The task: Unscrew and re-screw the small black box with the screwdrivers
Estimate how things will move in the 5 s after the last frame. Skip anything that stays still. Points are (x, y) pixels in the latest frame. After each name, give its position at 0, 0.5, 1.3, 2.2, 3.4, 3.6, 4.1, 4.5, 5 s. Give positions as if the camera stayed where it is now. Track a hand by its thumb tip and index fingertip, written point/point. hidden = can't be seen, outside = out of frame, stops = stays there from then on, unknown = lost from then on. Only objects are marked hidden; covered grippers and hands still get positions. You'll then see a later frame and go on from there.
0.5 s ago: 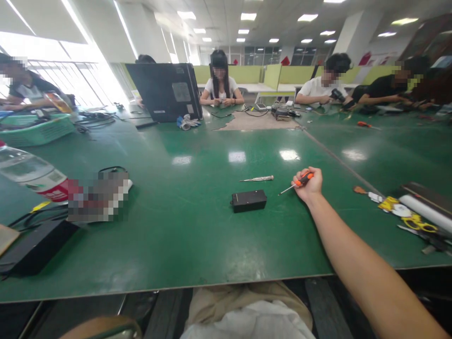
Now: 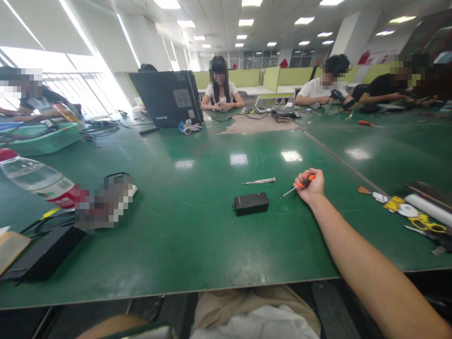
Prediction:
orange and black screwdriver: (299, 185) (304, 182) (288, 181) (284, 182) (283, 179) (273, 173) (264, 185) (259, 186) (282, 177)
right hand: (313, 168)/(313, 177) (314, 168)/(311, 176) (303, 163)/(297, 173) (302, 164)/(295, 173) (289, 162)/(285, 170) (276, 161)/(274, 155) (277, 157)/(271, 173) (267, 164)/(262, 176) (298, 153)/(289, 161)

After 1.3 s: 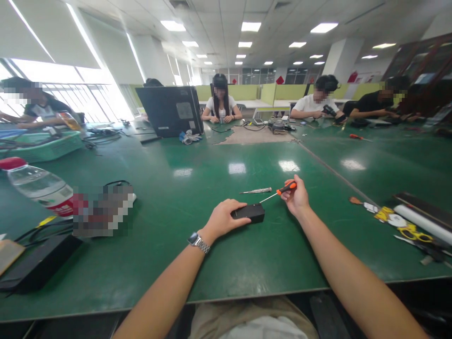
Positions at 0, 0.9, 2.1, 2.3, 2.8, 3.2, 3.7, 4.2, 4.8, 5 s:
small black box: (249, 214) (250, 215) (250, 216) (250, 215) (249, 216) (249, 217) (250, 217) (242, 212) (231, 202) (222, 197)
orange and black screwdriver: (280, 191) (276, 193) (273, 190) (264, 185) (253, 196) (249, 197) (274, 188) (265, 201) (263, 198) (263, 198)
thin clear tester screwdriver: (258, 190) (258, 190) (258, 190) (258, 190) (258, 190) (258, 190) (258, 190) (258, 190) (254, 184) (252, 178)
left hand: (250, 221)/(248, 205) (251, 222)/(250, 208) (250, 222)/(249, 208) (250, 222)/(249, 208) (250, 225)/(249, 208) (250, 224)/(250, 209) (250, 225)/(249, 208) (240, 216)/(242, 204) (231, 203)/(228, 197) (221, 196)/(217, 193)
right hand: (294, 175)/(289, 183) (292, 175)/(286, 184) (280, 174)/(277, 181) (268, 173)/(266, 168) (268, 170)/(263, 185) (259, 176)/(255, 187) (289, 165)/(281, 173) (271, 185)/(272, 189) (266, 187)/(265, 189) (266, 185)/(262, 186)

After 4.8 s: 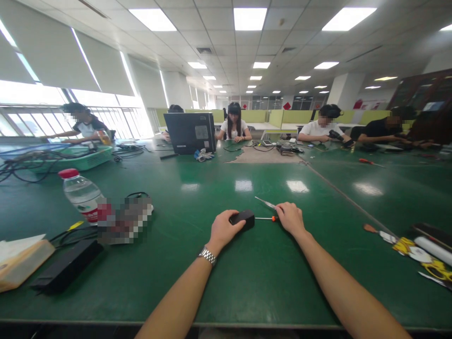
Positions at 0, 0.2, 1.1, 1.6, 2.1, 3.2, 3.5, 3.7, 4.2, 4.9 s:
small black box: (242, 220) (233, 215) (231, 211) (231, 215) (232, 214) (232, 212) (233, 214) (234, 215) (235, 214) (237, 217)
thin clear tester screwdriver: (268, 203) (267, 198) (259, 210) (260, 211) (260, 212) (263, 210) (263, 212) (263, 214) (261, 216) (259, 222)
left hand: (243, 221)/(240, 214) (233, 213)/(229, 210) (232, 213)/(227, 206) (231, 214)/(228, 209) (233, 216)/(229, 210) (234, 217)/(230, 209) (235, 217)/(231, 210) (235, 218)/(232, 211) (236, 219)/(234, 211) (239, 221)/(236, 212)
right hand: (277, 207)/(276, 209) (277, 205)/(273, 206) (271, 210)/(266, 213) (272, 210)/(267, 214) (271, 210)/(267, 213) (276, 207)/(271, 207) (275, 208)/(270, 208) (272, 210)/(268, 210) (268, 215)/(264, 213) (262, 222)/(262, 227)

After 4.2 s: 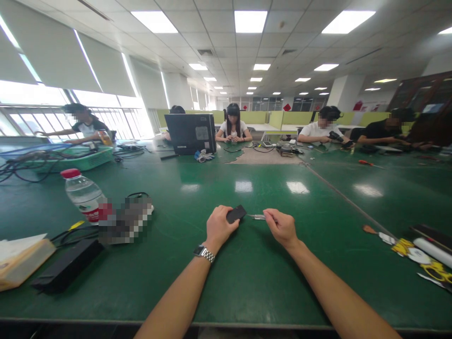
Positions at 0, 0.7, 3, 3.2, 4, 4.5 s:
small black box: (234, 215) (237, 217) (122, 251) (121, 258) (82, 268) (82, 268)
small black box: (69, 265) (69, 265) (69, 265) (69, 265) (200, 242) (254, 233)
orange and black screwdriver: (272, 219) (272, 219) (272, 219) (272, 219) (275, 219) (281, 206)
thin clear tester screwdriver: (260, 217) (259, 222) (286, 208) (287, 208) (290, 205) (290, 205)
left hand: (236, 219)/(234, 212) (239, 221)/(236, 213) (127, 250)/(115, 251) (120, 248)/(112, 247) unknown
right hand: (267, 215)/(263, 214) (261, 223)/(261, 227) (293, 211)/(290, 212) (291, 210)/(290, 212) (283, 220)/(283, 216) (282, 206)/(284, 203)

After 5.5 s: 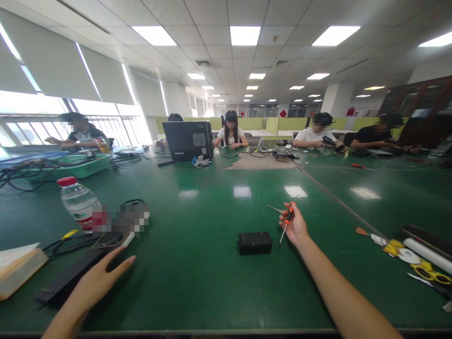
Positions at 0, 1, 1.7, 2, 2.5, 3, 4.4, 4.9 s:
orange and black screwdriver: (286, 223) (276, 210) (270, 211) (268, 211) (267, 210) (276, 215) (268, 211) (264, 222)
left hand: (132, 255)/(126, 248) (267, 248)/(265, 234) (267, 247)/(265, 234) (267, 248)/(265, 234) (262, 251)/(261, 234) (256, 250)/(255, 232) (262, 251)/(258, 235) (262, 251)/(258, 235)
right hand: (292, 204)/(286, 205) (289, 187)/(279, 204) (274, 189)/(269, 193) (268, 189)/(269, 196) (265, 193)/(266, 200) (280, 193)/(280, 200) (267, 187)/(269, 196) (262, 197)/(265, 206)

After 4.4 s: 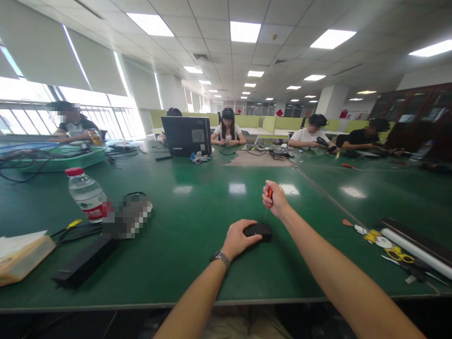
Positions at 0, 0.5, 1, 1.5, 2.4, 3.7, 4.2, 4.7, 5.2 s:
small black box: (257, 232) (259, 231) (259, 232) (258, 233) (258, 232) (252, 225) (252, 225) stops
orange and black screwdriver: (268, 202) (266, 210) (265, 210) (262, 214) (276, 205) (269, 222) stops
thin clear tester screwdriver: (288, 209) (288, 209) (288, 209) (288, 209) hidden (282, 218) (279, 220) (280, 220) (267, 228)
left hand: (261, 237)/(258, 224) (262, 238)/(258, 224) (262, 237)/(258, 223) (262, 237)/(258, 224) (262, 236)/(258, 224) (254, 223)/(250, 218) stops
right hand: (268, 181)/(270, 189) (264, 189)/(267, 197) (264, 189)/(267, 197) (261, 192)/(264, 199) (286, 199)/(282, 203) (298, 210)/(294, 215) (295, 211)/(292, 217) (294, 212)/(292, 219) (268, 235)/(271, 234)

